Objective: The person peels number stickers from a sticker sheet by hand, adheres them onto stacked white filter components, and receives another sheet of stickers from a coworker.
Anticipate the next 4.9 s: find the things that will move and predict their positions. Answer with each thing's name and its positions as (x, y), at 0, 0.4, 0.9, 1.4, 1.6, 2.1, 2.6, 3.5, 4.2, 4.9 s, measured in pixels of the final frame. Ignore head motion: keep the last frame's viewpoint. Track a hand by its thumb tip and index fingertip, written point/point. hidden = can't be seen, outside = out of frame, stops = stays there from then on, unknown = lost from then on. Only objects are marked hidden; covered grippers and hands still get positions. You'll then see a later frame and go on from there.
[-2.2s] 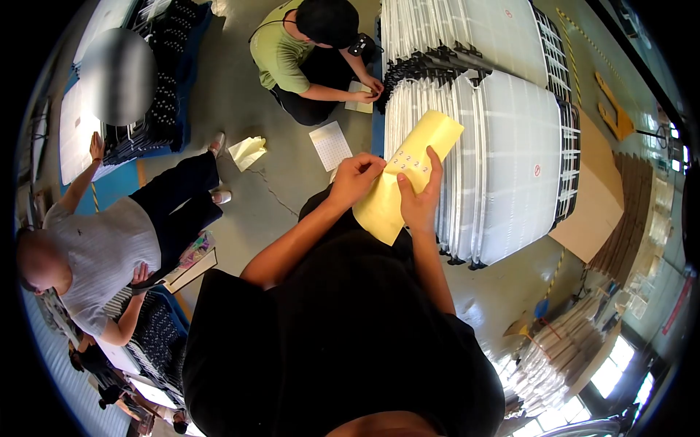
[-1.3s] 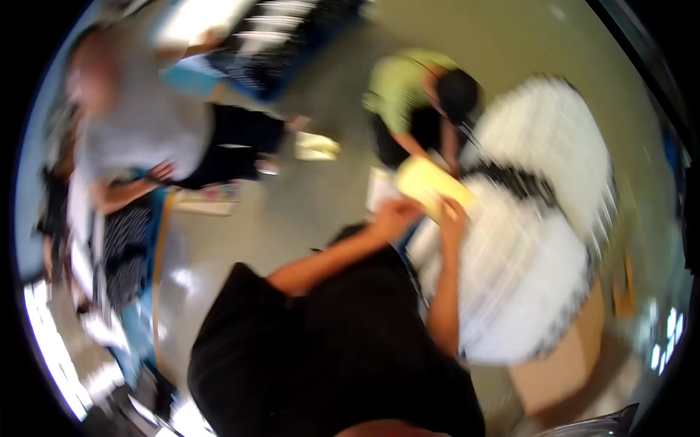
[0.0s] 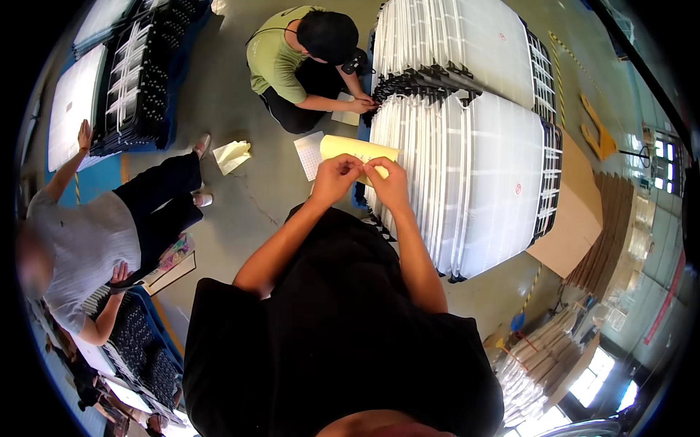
yellow sticker sheet: (360, 154) (348, 139) (459, 177) (461, 190) (459, 197) (458, 198) (459, 199) (461, 202) (460, 205) (455, 185)
small number sticker: (362, 166) (316, 132) (362, 107) (397, 78) hidden hidden hidden hidden hidden hidden
left hand: (361, 170)/(360, 167) (315, 131)/(316, 131) (361, 105)/(357, 105) (395, 79)/(396, 77) (398, 77)/(395, 77) (399, 77)/(398, 76) (401, 77)/(400, 76) (403, 78)/(400, 74) (404, 77)/(402, 72) (363, 135)/(362, 136)
right hand: (368, 167)/(369, 166) (364, 143)/(363, 128) (480, 200)/(491, 188) (477, 204)/(500, 196) (476, 201)/(499, 199) (476, 201)/(498, 197) (477, 201)/(499, 200) (475, 200)/(498, 197) (476, 201)/(498, 201) (474, 200)/(497, 193)

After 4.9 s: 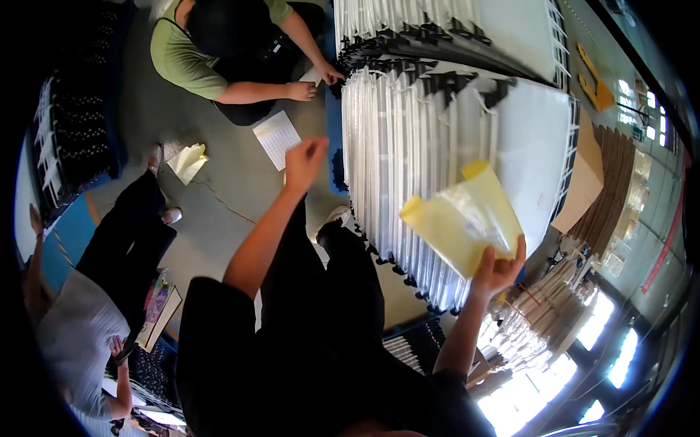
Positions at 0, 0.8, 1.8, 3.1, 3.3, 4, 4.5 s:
yellow sticker sheet: (465, 222) (392, 352) (357, 370) (367, 361) (369, 364) (367, 367) (365, 374)
left hand: (324, 143)/(324, 143) (372, 350)/(352, 332) (345, 369)/(315, 350) (350, 372)/(343, 365) (350, 373)/(345, 367) (349, 379)/(344, 372) (345, 384)/(343, 378)
right hand: (490, 248)/(521, 236) (414, 355)/(422, 345) (375, 382)/(410, 363) (381, 364)/(368, 348) (379, 367)/(367, 351) (376, 370)/(367, 352) (375, 376)/(368, 356)

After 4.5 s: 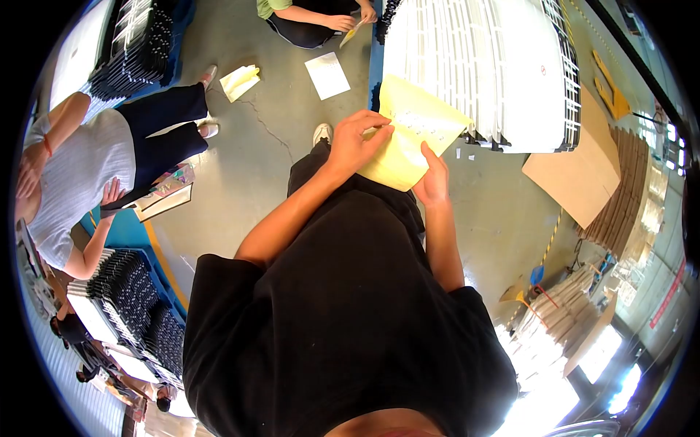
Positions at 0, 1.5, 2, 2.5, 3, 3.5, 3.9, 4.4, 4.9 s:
yellow sticker sheet: (412, 131) (378, 125) (354, 126) (368, 117) (398, 106) (432, 111) (461, 74) (494, 41) (489, 44)
small number sticker: hidden (344, 108) (391, 116) (405, 115) (415, 118) (446, 121) (437, 53) outside outside
left hand: (390, 130)/(388, 122) (342, 113)/(341, 110) (391, 127)/(389, 117) (402, 130)/(401, 118) (411, 122)/(409, 119) (443, 124)/(439, 125) (436, 55)/(434, 57) outside outside
right hand: (423, 143)/(414, 130) (412, 107)/(426, 85) (397, 117)/(392, 115) (405, 118)/(403, 118) (421, 122)/(422, 119) (451, 126)/(451, 122) (478, 77)/(478, 71) (497, 71)/(514, 58) (499, 69)/(512, 63)

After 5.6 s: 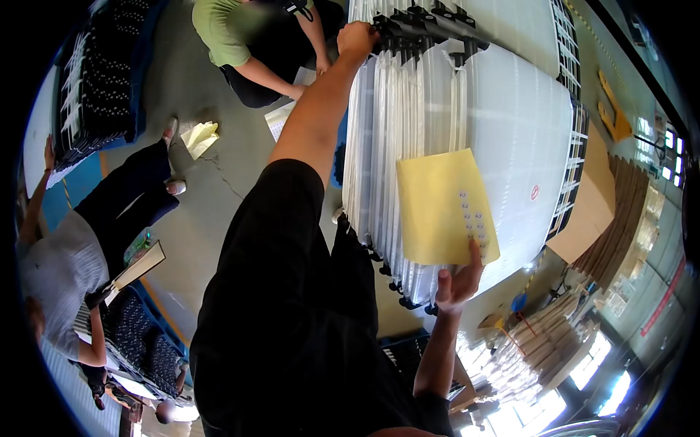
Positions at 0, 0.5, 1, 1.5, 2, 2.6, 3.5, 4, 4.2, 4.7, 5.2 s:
yellow sticker sheet: (446, 208) (446, 209) (447, 212) (433, 260) (379, 324) (269, 366) (282, 390) (279, 393) (280, 391) (301, 396) (300, 398)
left hand: (376, 35)/(372, 33) (371, 34)/(369, 33) (368, 38)/(362, 37) (284, 139)/(266, 126) (319, 332)/(315, 325) (237, 356)/(226, 342) (250, 379)/(235, 378) (291, 396)/(283, 400) (293, 395)/(286, 398) (294, 396)/(289, 395) (294, 393)/(291, 389)
right hand: (444, 268)/(475, 241) (444, 270)/(475, 242) (445, 274)/(471, 244) (452, 285)/(471, 267) (397, 335)/(400, 326) (299, 377)/(290, 370) (305, 394)/(299, 390) (300, 393)/(294, 390) (300, 393)/(296, 388) (298, 396)/(295, 391) (299, 401)/(293, 397)

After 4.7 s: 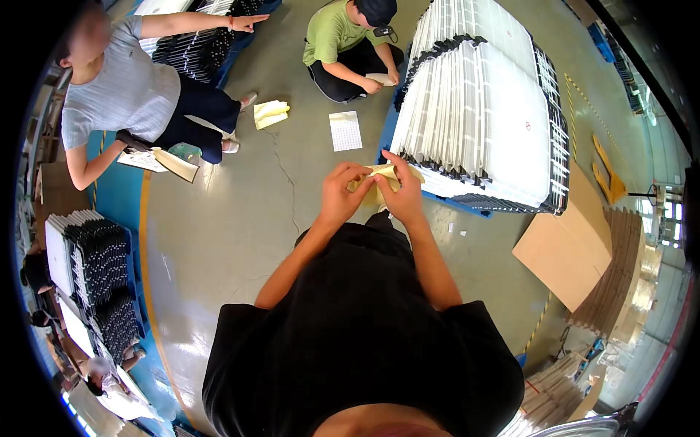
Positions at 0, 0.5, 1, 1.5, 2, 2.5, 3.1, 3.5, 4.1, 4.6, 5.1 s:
yellow sticker sheet: (381, 179) (375, 189) (374, 193) (373, 194) (374, 198) (367, 199) (348, 196) (334, 189) (335, 182) (344, 174) (352, 167)
left hand: (372, 179)/(370, 171) (369, 185)/(367, 178) (367, 185)/(365, 181) (368, 187)/(366, 182) (370, 194)/(368, 187) (365, 191)/(361, 187) (345, 184)/(343, 182) (349, 194)/(352, 187) (355, 191)/(350, 183) (364, 184)/(356, 184) (369, 177)/(363, 178)
right hand: (378, 177)/(384, 154) (377, 182)/(381, 157) (377, 184)/(379, 160) (377, 184)/(379, 161) (379, 186)/(381, 166) (374, 186)/(375, 166) (364, 184)/(360, 180) (364, 182)/(359, 185) (365, 182)/(363, 183) (368, 180)/(369, 177) (375, 178)/(375, 176)

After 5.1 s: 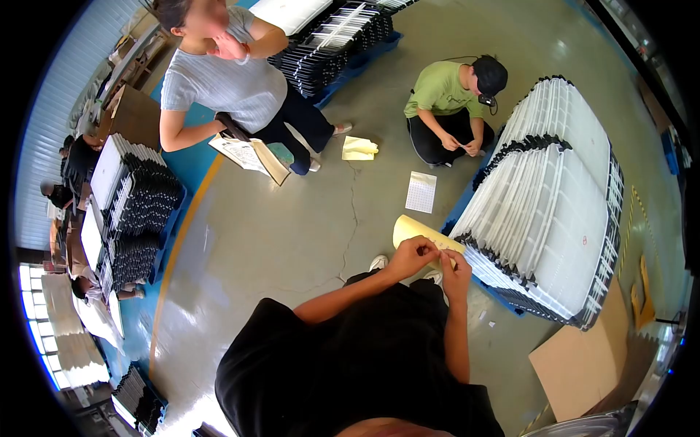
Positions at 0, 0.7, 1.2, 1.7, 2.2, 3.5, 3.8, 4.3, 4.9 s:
yellow sticker sheet: (428, 238) (473, 235) (489, 234) (534, 236) (560, 235) (565, 219) stops
small number sticker: (440, 250) (483, 245) (499, 243) (509, 237) (501, 220) (526, 143) (525, 138) (526, 136) hidden
left hand: (439, 252)/(434, 251) (482, 248)/(479, 246) (499, 247)/(496, 243) (510, 242)/(506, 241) (498, 222)/(494, 223) (526, 143)/(523, 142) (525, 138)/(522, 137) stops
right hand: (443, 254)/(444, 252) (487, 248)/(488, 244) (503, 246)/(502, 243) (551, 246)/(551, 240) (568, 250)/(575, 243) (570, 228)/(571, 229) stops

